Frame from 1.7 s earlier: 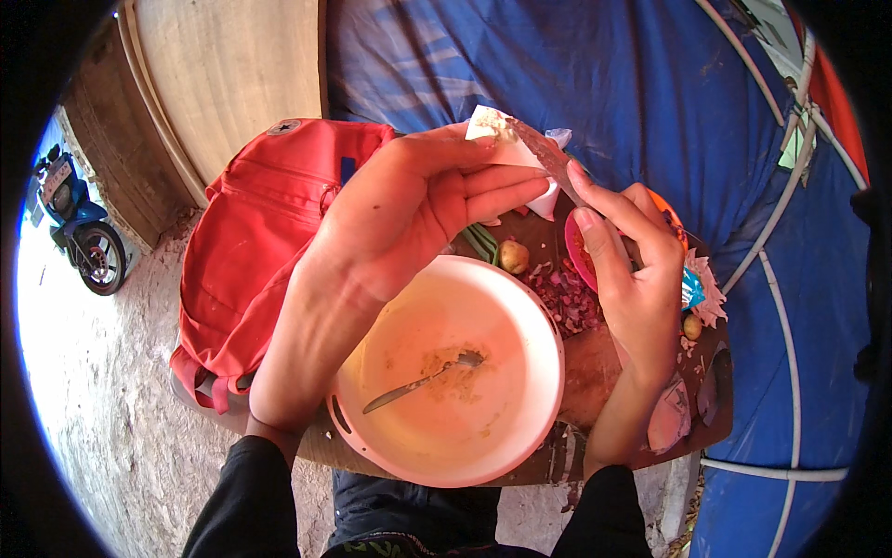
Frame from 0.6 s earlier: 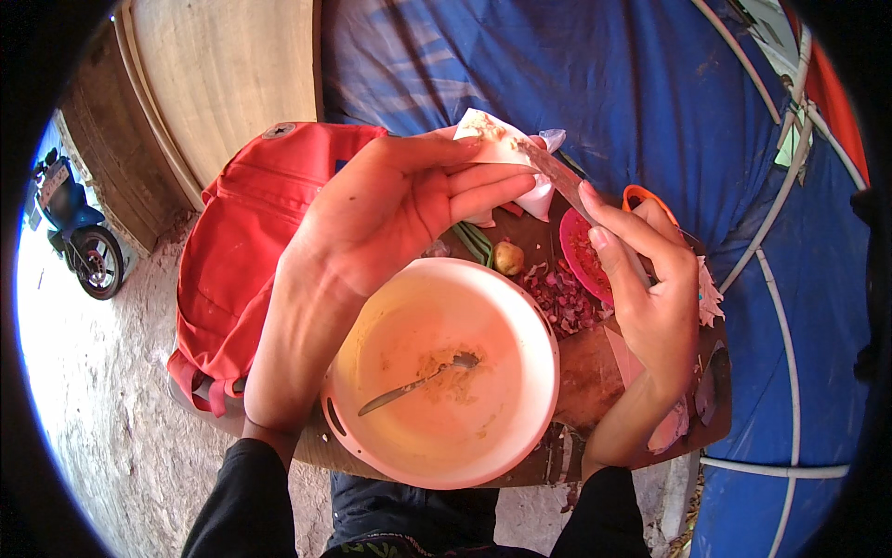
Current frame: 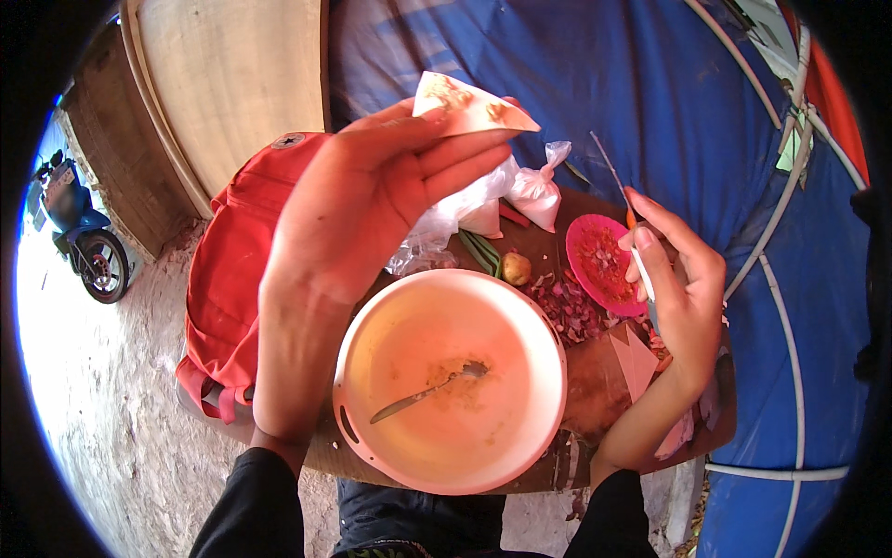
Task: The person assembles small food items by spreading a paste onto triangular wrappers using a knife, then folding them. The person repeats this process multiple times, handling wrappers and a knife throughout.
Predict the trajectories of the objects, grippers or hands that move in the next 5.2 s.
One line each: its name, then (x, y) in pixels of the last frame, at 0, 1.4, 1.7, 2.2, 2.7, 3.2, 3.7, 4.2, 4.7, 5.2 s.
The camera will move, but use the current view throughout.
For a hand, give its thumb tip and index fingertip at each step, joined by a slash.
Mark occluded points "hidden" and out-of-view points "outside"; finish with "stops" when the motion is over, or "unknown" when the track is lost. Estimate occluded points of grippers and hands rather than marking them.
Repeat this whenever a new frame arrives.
small kitchen knife: (631, 223) (615, 258) (620, 251) (647, 241) (637, 244) (488, 391) (482, 395) (535, 362) (487, 395) (487, 395)
triangular wrapper with paste: (467, 109) (537, 210) (546, 213) (529, 206) (519, 178) (522, 179) (524, 181) (527, 183) (522, 178) (516, 174)
left hand: (424, 115)/(470, 114) (522, 204)/(550, 173) (523, 214)/(551, 177) (516, 205)/(543, 171) (496, 168)/(539, 143) (450, 134)/(498, 140) (453, 122)/(505, 133) (462, 147)/(503, 144) (463, 143)/(502, 147) (467, 133)/(507, 148)
right hand: (634, 236)/(622, 199) (629, 274)/(624, 238) (630, 268)/(626, 230) (652, 258)/(653, 219) (646, 246)/(626, 234) (506, 377)/(490, 372) (501, 380)/(489, 379) (553, 363)/(527, 354) (506, 382)/(492, 379) (499, 383)/(486, 383)

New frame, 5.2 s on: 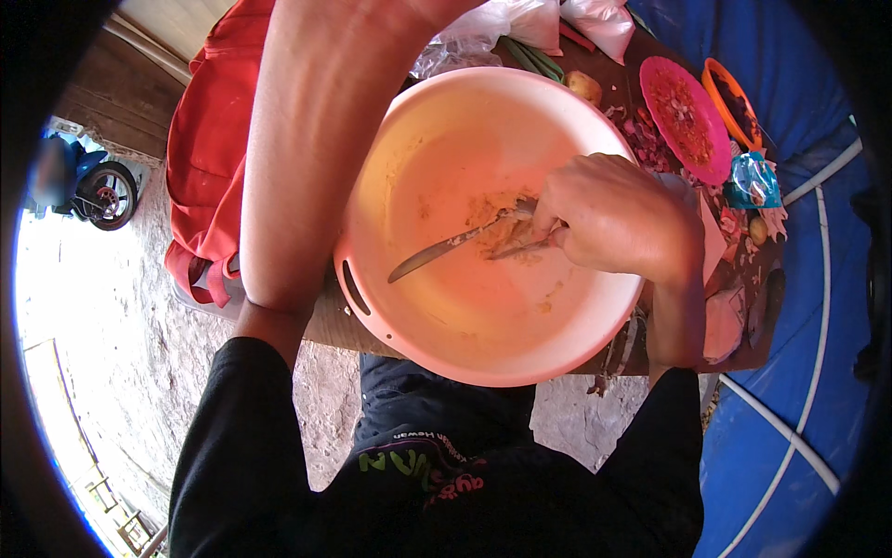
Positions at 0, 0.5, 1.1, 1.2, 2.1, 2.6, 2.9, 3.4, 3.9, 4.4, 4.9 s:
small kitchen knife: (544, 244) (706, 79) (734, 0) outside (651, 192) (706, 223) stops
triangular wrapper with paste: outside outside outside outside outside outside (730, 18) (772, 21) (769, 21) (750, 12) (779, 43)
right hand: (562, 230)/(545, 228) (717, 110)/(693, 67) (729, 49)/outside (728, 47)/outside (645, 202)/(650, 180) (722, 97)/(765, 59) (748, 88)/(782, 66) (789, 65)/(800, 58) (788, 56)/(788, 54) (772, 49)/(775, 51) unknown

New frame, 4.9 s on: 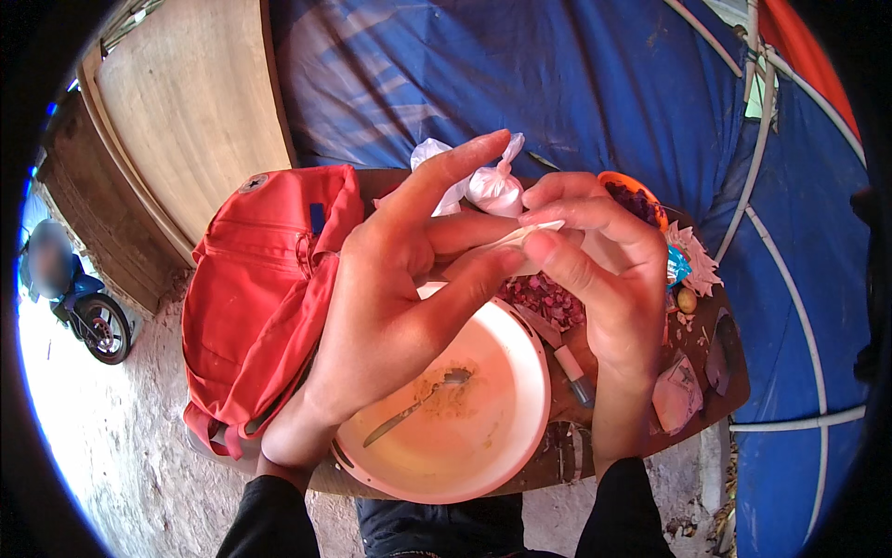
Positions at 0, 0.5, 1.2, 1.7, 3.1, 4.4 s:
triangular wrapper with paste: (519, 237) (541, 246) (546, 252) (543, 270) (527, 248) (516, 246)
left hand: (525, 263)/(488, 141) (515, 271)/(465, 119) (518, 281)/(482, 132) (511, 279)/(475, 139) (507, 266)/(482, 171) (508, 245)/(471, 158)
right hand: (537, 242)/(538, 214) (548, 270)/(560, 223) (533, 280)/(553, 233) (527, 286)/(548, 245) (529, 276)/(535, 244) (526, 251)/(512, 217)

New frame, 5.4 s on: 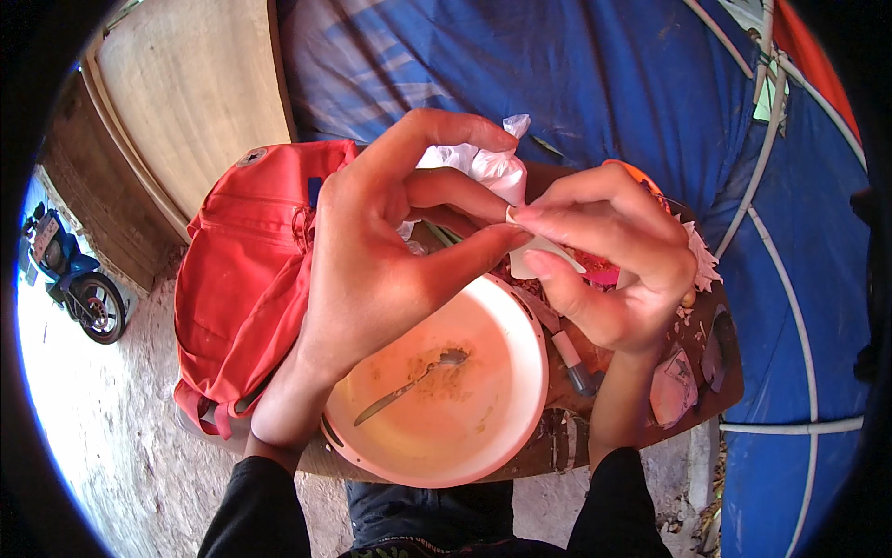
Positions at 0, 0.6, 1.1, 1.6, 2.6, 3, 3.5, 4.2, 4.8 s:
triangular wrapper with paste: (532, 248) (521, 243) (532, 241) (522, 212) (505, 193) (499, 195) (512, 201) (525, 203) (527, 213)
left hand: (514, 241)/(494, 140) (518, 232)/(479, 113) (516, 223)/(480, 115) (512, 216)/(479, 119) (503, 210)/(465, 105) (506, 216)/(471, 111) (507, 218)/(489, 131) (498, 215)/(505, 179) (507, 220)/(516, 186)
right hand: (527, 252)/(527, 210) (528, 268)/(530, 209) (544, 275)/(545, 192) (526, 233)/(538, 215) (545, 214)/(568, 190) (544, 224)/(548, 179) (533, 218)/(542, 192) (534, 215)/(543, 182) (536, 223)/(541, 198)

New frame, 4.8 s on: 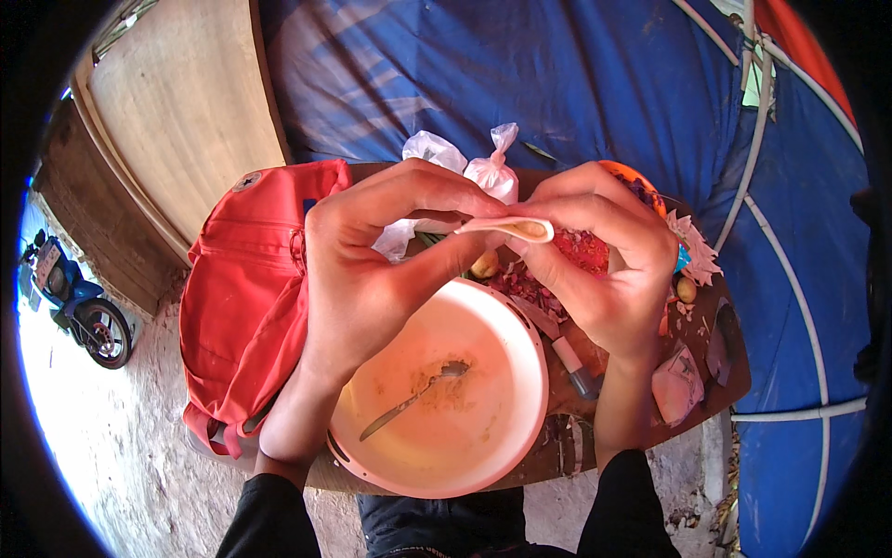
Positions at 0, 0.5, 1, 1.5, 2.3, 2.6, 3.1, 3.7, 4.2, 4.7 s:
triangular wrapper with paste: (509, 227) (514, 224) (512, 223) (508, 224) (502, 216) (501, 207) (502, 207) (527, 202) (711, 150) (696, 264)
left hand: (490, 236)/(495, 202) (495, 237)/(499, 205) (493, 233)/(495, 202) (488, 237)/(490, 208) (487, 228)/(492, 206) (482, 211)/(484, 185) (490, 217)/(488, 194) (486, 225)/(484, 205) (419, 180)/(420, 144) (422, 178)/(419, 129)
right hand: (520, 236)/(522, 212) (513, 247)/(527, 215) (513, 245)/(521, 216) (507, 243)/(514, 215) (510, 245)/(519, 211) (525, 218)/(541, 180) (516, 215)/(517, 178) (512, 233)/(503, 207) (727, 175)/(715, 155) (697, 270)/(699, 267)

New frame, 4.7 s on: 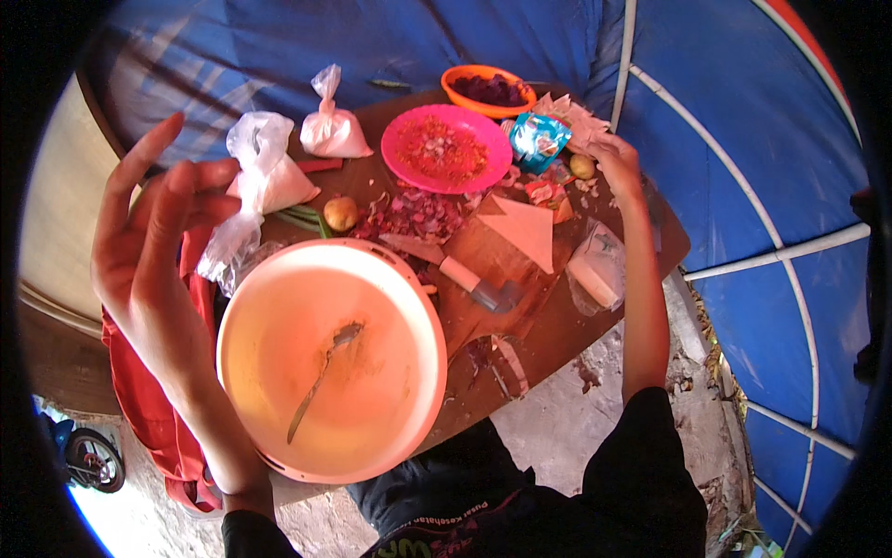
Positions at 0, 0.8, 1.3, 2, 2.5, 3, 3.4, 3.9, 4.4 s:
triangular wrapper with paste: (585, 138) (555, 107) (546, 54) (287, 169) (290, 167) (313, 171) (300, 187) (306, 201) (296, 191)
left hand: (179, 176)/(176, 128) (142, 214)/(155, 181) (220, 188)/(221, 160) (273, 196)/(268, 166) (286, 211)/(284, 170) (275, 212)/(263, 169) (274, 217)/(256, 183) (282, 224)/(269, 194) (276, 210)/(267, 178)
right hand: (588, 144)/(590, 141) (559, 112)/(558, 109) (572, 45)/(558, 44) (294, 191)/(280, 156) (295, 189)/(290, 158) (328, 189)/(302, 157) (314, 210)/(290, 171) (324, 209)/(316, 185) (307, 205)/(305, 173)

